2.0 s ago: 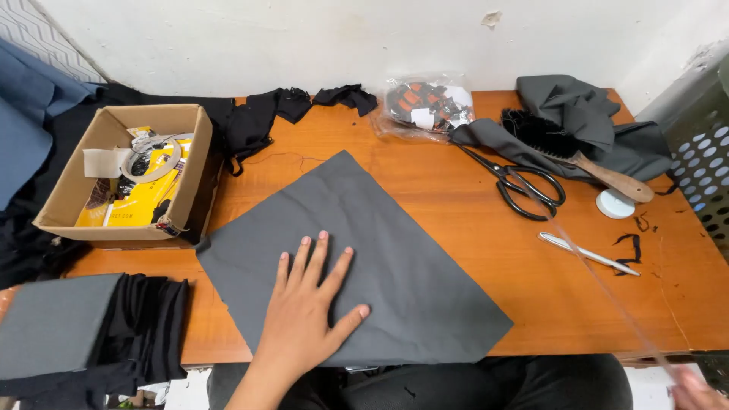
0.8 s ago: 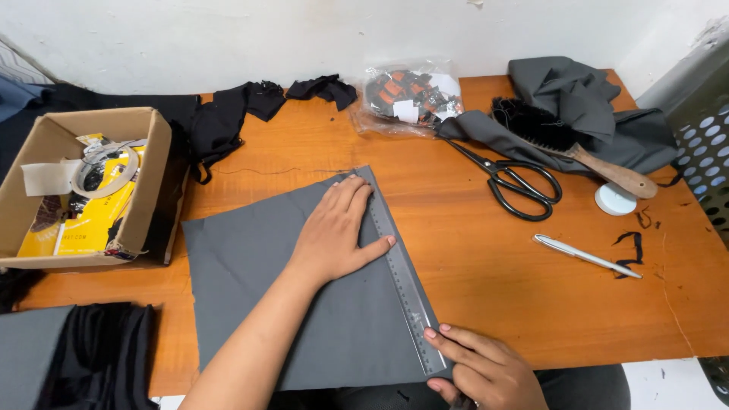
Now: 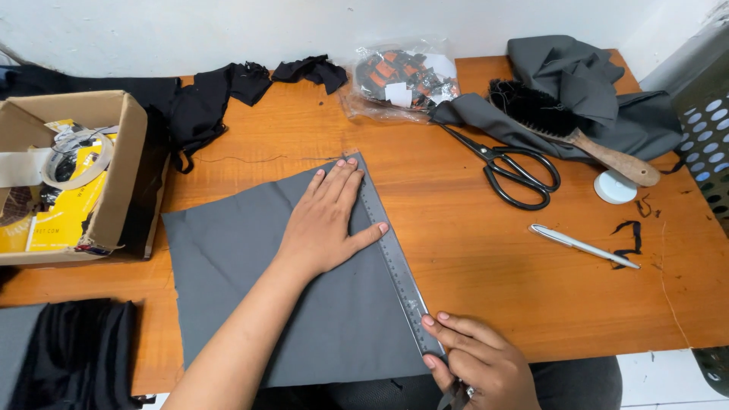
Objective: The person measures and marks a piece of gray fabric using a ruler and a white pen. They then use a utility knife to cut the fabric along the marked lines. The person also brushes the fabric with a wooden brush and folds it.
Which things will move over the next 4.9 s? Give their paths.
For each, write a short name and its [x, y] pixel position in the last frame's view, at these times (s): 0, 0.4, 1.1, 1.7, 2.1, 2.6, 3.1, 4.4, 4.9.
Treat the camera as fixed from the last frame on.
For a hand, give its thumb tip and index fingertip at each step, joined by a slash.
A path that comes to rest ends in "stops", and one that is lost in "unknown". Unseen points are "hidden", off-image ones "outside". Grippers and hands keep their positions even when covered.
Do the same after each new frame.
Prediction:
silver-white pen: [584, 246] [584, 246] [554, 234] [404, 149] [396, 145] [394, 140] [403, 146] [398, 137] [405, 138]
small thread snips: [451, 395] [452, 401] [479, 284] stops
right hand: [426, 352]/[453, 372] [427, 351]/[444, 366] [555, 265]/[557, 241] [400, 155]/[399, 142] [390, 145]/[383, 145] [384, 141]/[382, 144] [392, 142]/[392, 149] [390, 127]/[388, 136] [401, 127]/[398, 137]

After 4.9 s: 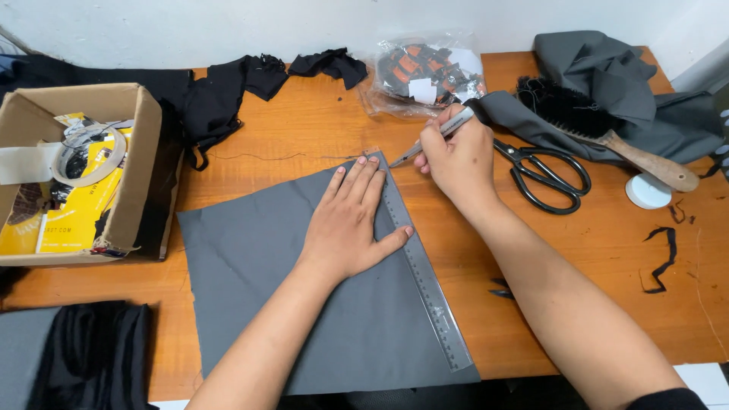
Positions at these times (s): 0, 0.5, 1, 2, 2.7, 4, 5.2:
gray rectangular fabric piece: [321, 287] [321, 287] [321, 287] [321, 287] [321, 287] [321, 287] [313, 315]
clear plastic ruler: [418, 263] [417, 265] [416, 264] [416, 264] [416, 264] [410, 272] [485, 240]
silver-white pen: [433, 137] [427, 135] [424, 137] [423, 140] [420, 138] [441, 152] [441, 152]
small thread snips: [503, 289] [503, 289] [503, 289] [503, 289] [503, 289] [503, 289] [494, 352]
left hand: [412, 234]/[382, 175] [412, 233]/[383, 174] [412, 233]/[383, 175] [412, 235]/[382, 175] [413, 234]/[383, 176] [405, 243]/[378, 177] [405, 293]/[382, 226]
right hand: [431, 126]/[426, 136] [424, 122]/[419, 133] [420, 125]/[417, 138] [418, 126]/[418, 141] [416, 124]/[414, 139] [481, 133]/[457, 115] [520, 351]/[506, 333]

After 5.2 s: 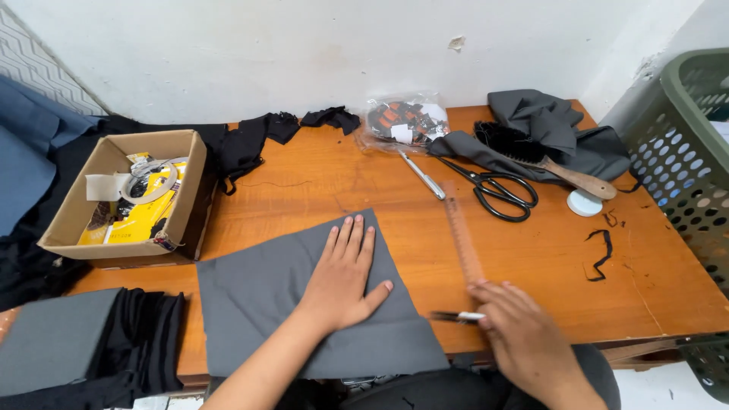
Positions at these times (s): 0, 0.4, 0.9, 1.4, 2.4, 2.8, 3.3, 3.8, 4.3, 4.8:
gray rectangular fabric piece: [317, 305] [337, 347] [343, 355] [353, 331] [352, 321] stops
clear plastic ruler: [467, 256] [540, 242] stops
small thread snips: [460, 317] [473, 325] [481, 327] [410, 249] [359, 267] [360, 273] stops
left hand: [391, 281]/[372, 229] [400, 336]/[377, 297] [383, 303]/[365, 286] [361, 276]/[345, 258] [343, 264]/[349, 265] [342, 266]/[347, 274] [343, 267]/[343, 283] [344, 268]/[347, 278] [346, 270]/[344, 286] [349, 272]/[349, 284]
right hand: [483, 321]/[473, 309] [480, 338]/[470, 342] [484, 312]/[475, 352] [412, 246]/[402, 272] [363, 263]/[381, 290] [364, 274]/[379, 295] [367, 279]/[388, 296] stops

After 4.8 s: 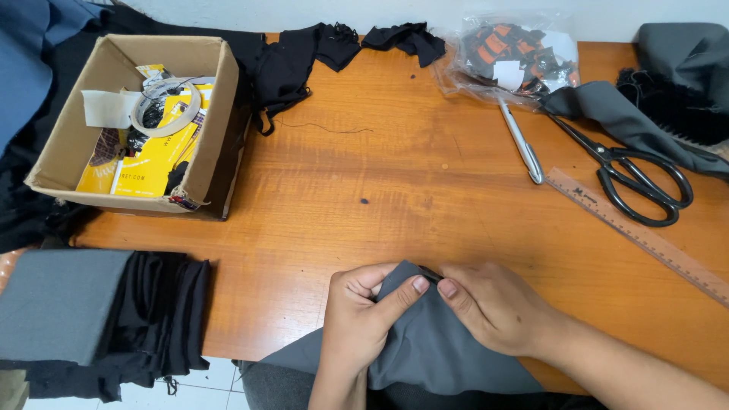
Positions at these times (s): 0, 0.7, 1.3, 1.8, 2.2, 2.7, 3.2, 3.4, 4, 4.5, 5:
gray rectangular fabric piece: [421, 347] [423, 351] [425, 352] [429, 352] [429, 351] [430, 353] [427, 352] [426, 346] [413, 258] [406, 260] [397, 254]
small thread snips: [432, 274] [433, 275] [433, 275] [434, 275] [434, 274] [434, 274] [452, 254] [476, 248] [596, 154] [509, 208] [508, 226]
left hand: [426, 279]/[425, 294] [430, 283]/[432, 288] [435, 286]/[438, 288] [438, 287]/[442, 287] [440, 288]/[445, 287] [443, 290]/[446, 295] [443, 288]/[428, 314] [429, 274]/[434, 277] [273, 123]/[243, 81] [328, 340]/[280, 279] outside/[250, 376]
right hand: [443, 285]/[461, 304] [445, 284]/[463, 306] [445, 285]/[462, 305] [445, 284]/[459, 303] [446, 283]/[463, 303] [446, 280]/[463, 304] [462, 253]/[473, 296] [474, 246]/[469, 277] [551, 168]/[564, 159] [491, 221]/[526, 218] [510, 228]/[526, 228]

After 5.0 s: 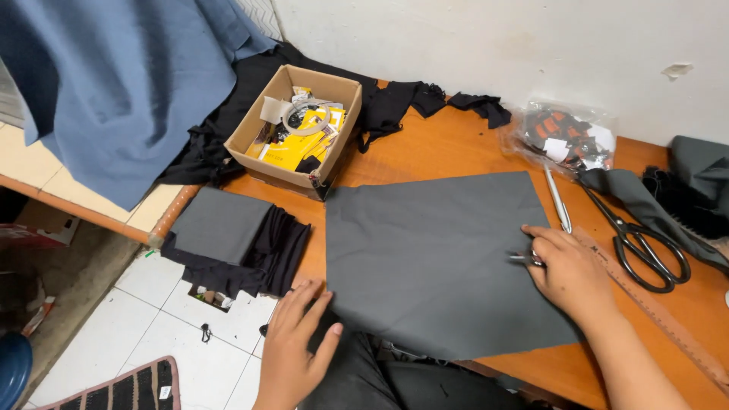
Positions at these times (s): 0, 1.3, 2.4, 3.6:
gray rectangular fabric piece: [439, 262] [479, 290] [479, 290] [484, 299]
small thread snips: [531, 260] [594, 315] [566, 335] [644, 347]
wooden brush with black bristles: [700, 222] [700, 222] [700, 222] [668, 176]
left hand: [336, 327]/[333, 303] [325, 220]/[328, 226] [370, 319]/[364, 288] [415, 307]/[402, 257]
right hand: [532, 263]/[545, 265] [576, 308]/[599, 327] [562, 336]/[551, 311] [651, 233]/[638, 229]

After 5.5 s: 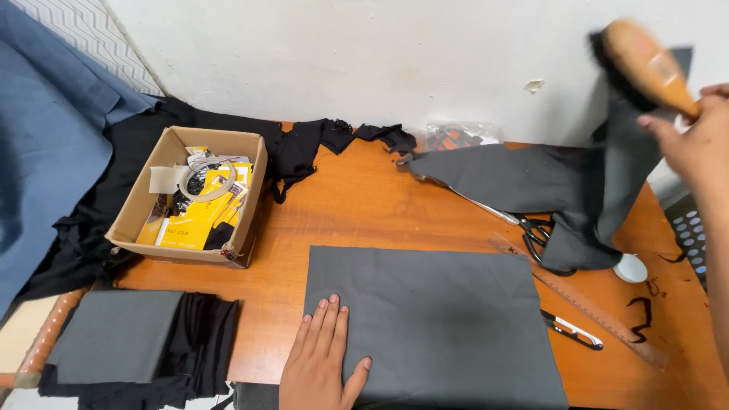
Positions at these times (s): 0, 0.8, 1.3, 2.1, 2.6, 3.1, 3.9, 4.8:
gray rectangular fabric piece: [431, 328] [431, 328] [431, 328] [431, 328] [431, 328] [431, 328] [431, 328] [387, 320]
wooden brush with black bristles: [652, 73] [363, 198] [356, 212] [380, 194] stops
large gray fabric offcut: [592, 177] [537, 185] stops
left hand: [368, 357]/[345, 308] [365, 358]/[340, 307] [365, 357]/[339, 306] [334, 325]/[325, 315] [315, 295]/[314, 295] [320, 298]/[320, 297] [283, 347]/[283, 338] [337, 309]/[329, 271]
right hand: [636, 127]/[672, 135] [383, 216]/[376, 199] [382, 231]/[375, 219] [348, 315]/[330, 281] [350, 316]/[329, 285] [351, 317]/[331, 284] [402, 246]/[375, 222] [502, 351]/[495, 305]

